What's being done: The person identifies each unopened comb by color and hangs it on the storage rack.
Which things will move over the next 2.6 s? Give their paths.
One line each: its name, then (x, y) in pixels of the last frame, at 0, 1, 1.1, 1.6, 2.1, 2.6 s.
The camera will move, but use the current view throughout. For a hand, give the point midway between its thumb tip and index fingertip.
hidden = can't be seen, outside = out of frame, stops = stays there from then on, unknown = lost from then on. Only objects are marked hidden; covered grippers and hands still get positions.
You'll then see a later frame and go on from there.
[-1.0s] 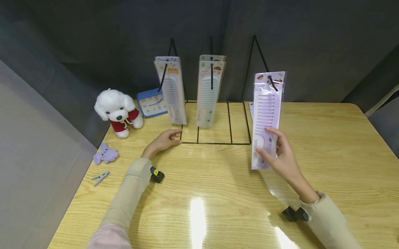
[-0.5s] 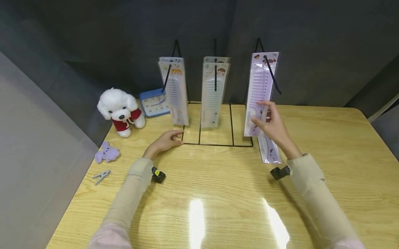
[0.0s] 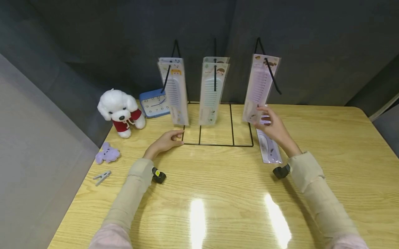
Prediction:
packaged purple comb: (267, 134) (271, 142) (273, 143) (282, 142) (278, 138) (266, 123)
right hand: (260, 116) (269, 142) (270, 144) (280, 145) (274, 148) (266, 131)

